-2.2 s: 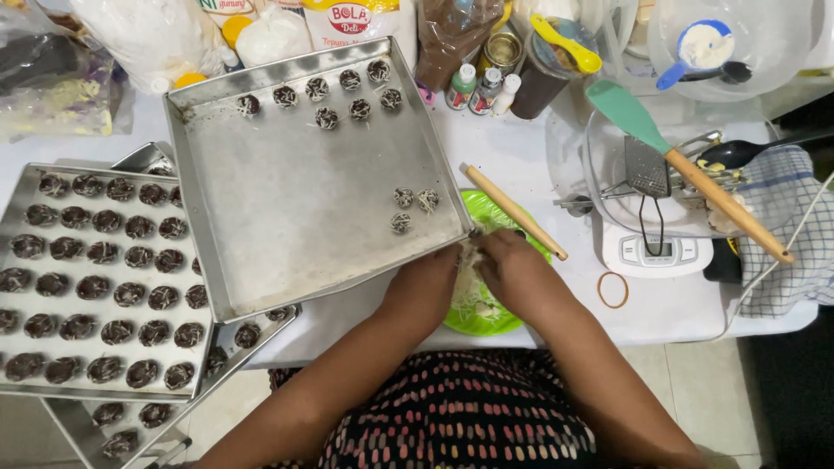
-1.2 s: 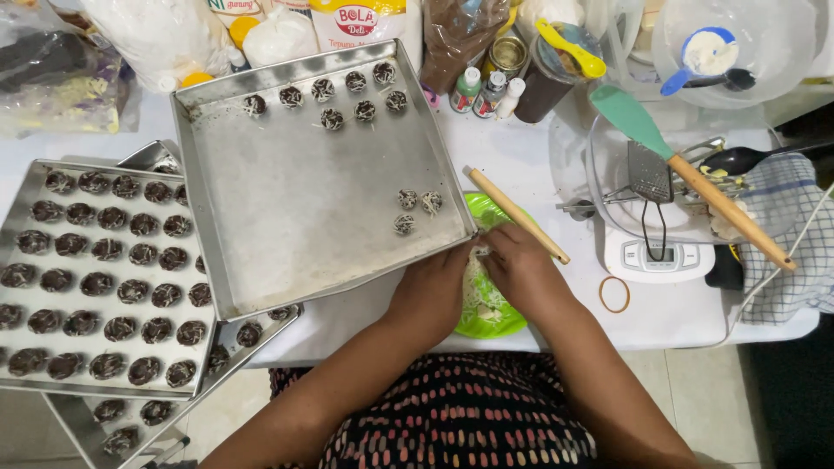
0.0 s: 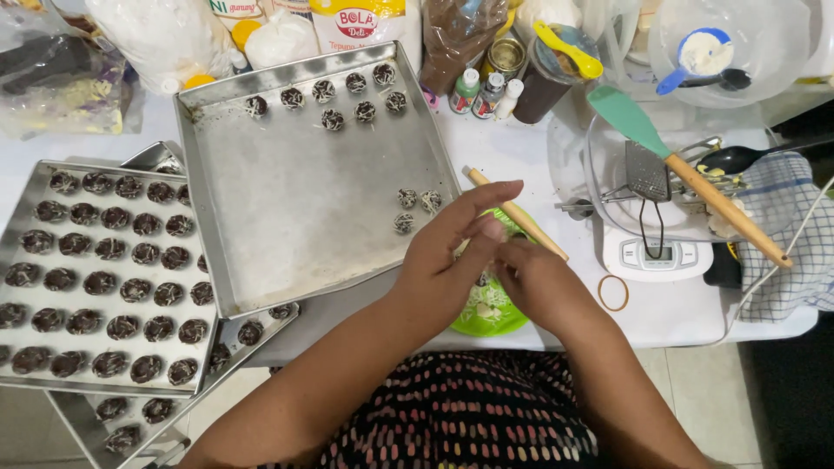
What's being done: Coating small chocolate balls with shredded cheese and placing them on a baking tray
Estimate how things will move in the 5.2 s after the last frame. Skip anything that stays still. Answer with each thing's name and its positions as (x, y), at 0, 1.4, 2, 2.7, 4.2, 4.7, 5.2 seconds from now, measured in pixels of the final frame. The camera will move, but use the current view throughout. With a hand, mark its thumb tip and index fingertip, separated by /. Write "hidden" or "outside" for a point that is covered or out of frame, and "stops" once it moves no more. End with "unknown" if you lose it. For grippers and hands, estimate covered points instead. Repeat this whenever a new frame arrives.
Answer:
cheese-coated chocolate ball: hidden hidden (479, 260) (488, 251) hidden (479, 234) (485, 243)
left hand: (498, 227)/(514, 187) (483, 211)/(499, 173) (483, 210)/(500, 172) (486, 209)/(502, 175) (455, 155)/(527, 141) (432, 147)/(499, 126) (442, 155)/(513, 136)
right hand: (498, 270)/(492, 262) (490, 252)/(483, 247) (479, 271)/(483, 257) (490, 263)/(493, 241) (482, 274)/(484, 219) (492, 295)/(486, 241) (532, 258)/(517, 234)

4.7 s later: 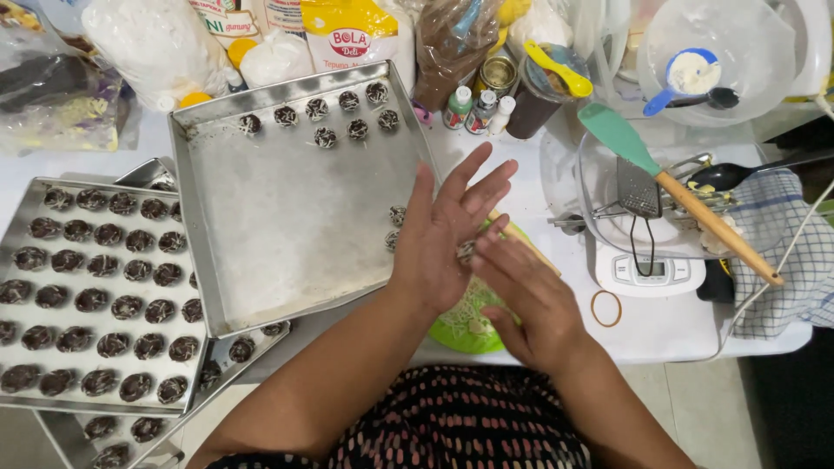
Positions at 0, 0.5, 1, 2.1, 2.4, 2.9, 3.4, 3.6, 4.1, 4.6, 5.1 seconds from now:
tapered wooden stick: (516, 233) (516, 233) (516, 233) (516, 233) (516, 233) (516, 233) (516, 233) (516, 233) (520, 206) (686, 248) (637, 295)
cheese-coated chocolate ball: (467, 251) (473, 260) (499, 262) (481, 225) (484, 227) (508, 265) (456, 270) (432, 256) (419, 253) (441, 262) (455, 273)
left hand: (419, 166)/(486, 144) (429, 173)/(500, 154) (449, 182)/(509, 164) (475, 227)/(481, 201) (474, 223)/(487, 205) (489, 198)/(525, 186) (435, 180)/(510, 165) (397, 167)/(475, 141) (379, 165)/(455, 137) (414, 174)/(485, 151) (436, 179)/(515, 159)
right hand: (479, 313)/(473, 258) (518, 276)/(503, 252) (504, 266)/(500, 240) (513, 264)/(508, 251) (522, 245)/(519, 229) (497, 274)/(514, 247) (514, 286)/(492, 254) (527, 214)/(527, 210) (524, 220)/(523, 201) (724, 253)/(750, 230) (558, 295)/(610, 255)

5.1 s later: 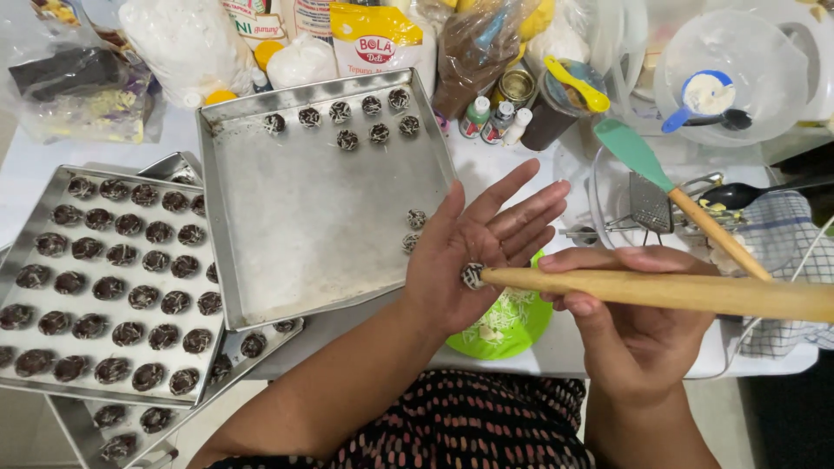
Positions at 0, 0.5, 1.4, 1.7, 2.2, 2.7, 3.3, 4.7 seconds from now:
tapered wooden stick: (671, 292) (654, 314) (638, 335) (627, 346) (677, 307) (554, 264) (521, 275) (554, 253)
cheese-coated chocolate ball: (473, 275) (475, 279) (470, 282) (468, 283) (473, 279) (475, 273) (485, 275) (509, 264)
left hand: (460, 183)/(536, 167) (464, 186)/(548, 173) (459, 187)/(550, 175) (460, 189)/(548, 176) (453, 189)/(543, 172) (447, 182)/(536, 158) (452, 188)/(528, 151) (475, 189)/(536, 168)
right hand: (577, 299)/(630, 261) (546, 315)/(613, 290) (540, 322)/(574, 298) (543, 332)/(551, 300) (668, 309)/(719, 292) (518, 272)/(510, 253) (495, 274)/(493, 259) (510, 272)/(517, 248)

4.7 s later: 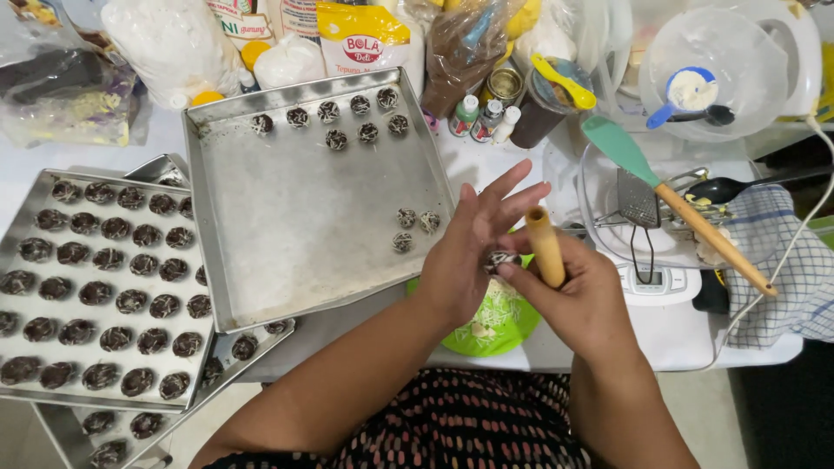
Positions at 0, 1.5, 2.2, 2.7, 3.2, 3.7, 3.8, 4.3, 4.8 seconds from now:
tapered wooden stick: (546, 250) (601, 240) (604, 237) (603, 237) (596, 238) (602, 242) (609, 240) (563, 283) (488, 298)
cheese-coated chocolate ball: (502, 262) (237, 126) (228, 139) stops
cheese-coated chocolate ball: (405, 218) (405, 218) (405, 218) (405, 218) (405, 218) (402, 202) (394, 195) (505, 259) (478, 280)
left hand: (467, 187)/(527, 166) (235, 126)/(232, 118) (217, 134)/(226, 133) (210, 124)/(223, 128) (388, 194)/(395, 187) (406, 213)/(412, 209) (410, 207)/(413, 200) (493, 252)/(500, 228) (482, 197)/(548, 197)
right hand: (503, 270)/(509, 245) (565, 258)/(560, 244) (570, 254)/(564, 242) (567, 253)/(561, 245) (561, 258)/(558, 252) (566, 259)/(562, 253) (574, 257)/(565, 242) (507, 283)/(527, 240) (472, 281)/(470, 259)

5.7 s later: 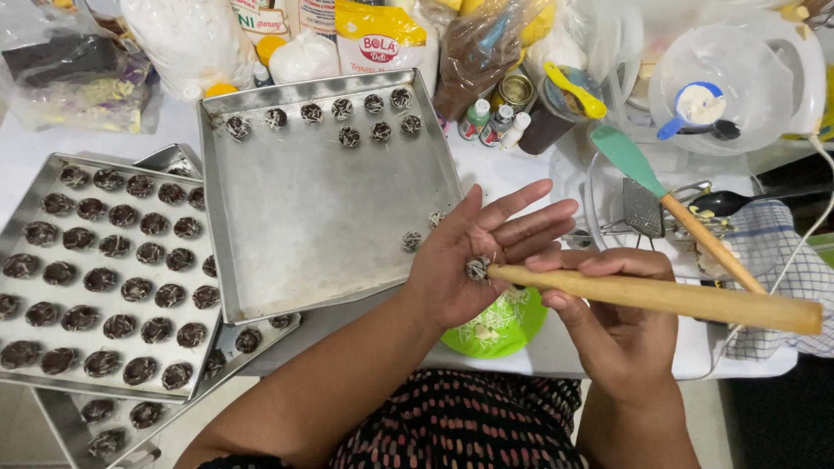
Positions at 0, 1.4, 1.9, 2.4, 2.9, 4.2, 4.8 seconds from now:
tapered wooden stick: (654, 296) (637, 328) (636, 319) (646, 282) (708, 310) (575, 241) (597, 233)
cheese-coated chocolate ball: (477, 268) (484, 275) (484, 274) (490, 277) (490, 274) (536, 261) (240, 142)
left hand: (475, 188)/(549, 185) (485, 188)/(563, 194) (481, 188)/(562, 192) (488, 190)/(568, 195) (475, 187)/(562, 178) (535, 266)/(540, 249) (231, 140)/(239, 138)
right hand: (553, 299)/(593, 276) (522, 316)/(572, 292) (529, 309)/(560, 292) (536, 286)/(573, 264) (690, 309)/(718, 284) (550, 266)/(554, 247) (571, 256)/(573, 238)

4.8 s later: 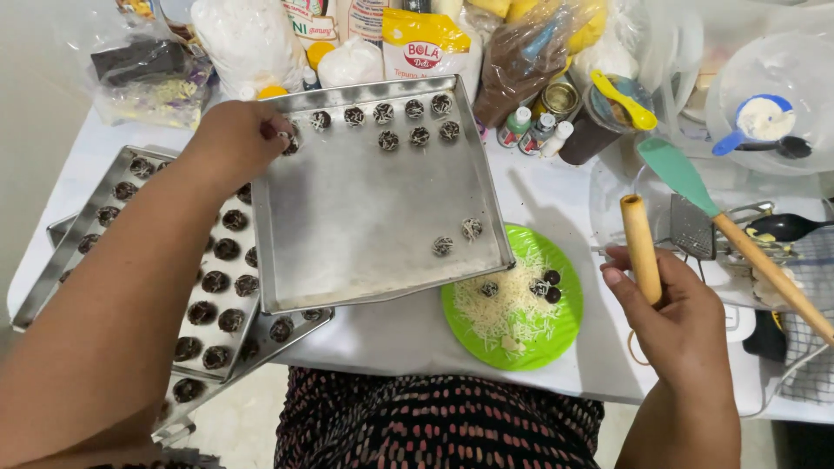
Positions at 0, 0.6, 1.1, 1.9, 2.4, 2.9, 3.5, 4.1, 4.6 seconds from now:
tapered wooden stick: (641, 250) (641, 251) (643, 251) (642, 249) (641, 251) (642, 250) (640, 253) (531, 303) (485, 308)
left hand: (280, 140)/(288, 138) (268, 147)/(281, 148) (276, 146)/(278, 145) (277, 127)/(292, 129) (290, 125)/(296, 121) (343, 129)/(345, 105) (353, 127)/(355, 113) (453, 157)/(465, 142) (474, 197)/(486, 176)
right hand: (611, 273)/(614, 254) (610, 273)/(612, 255) (613, 273)/(614, 256) (611, 271)/(614, 254) (612, 273)/(614, 259) (612, 273)/(615, 257) (611, 276)/(614, 259) (539, 306)/(521, 293) (505, 316)/(491, 295)

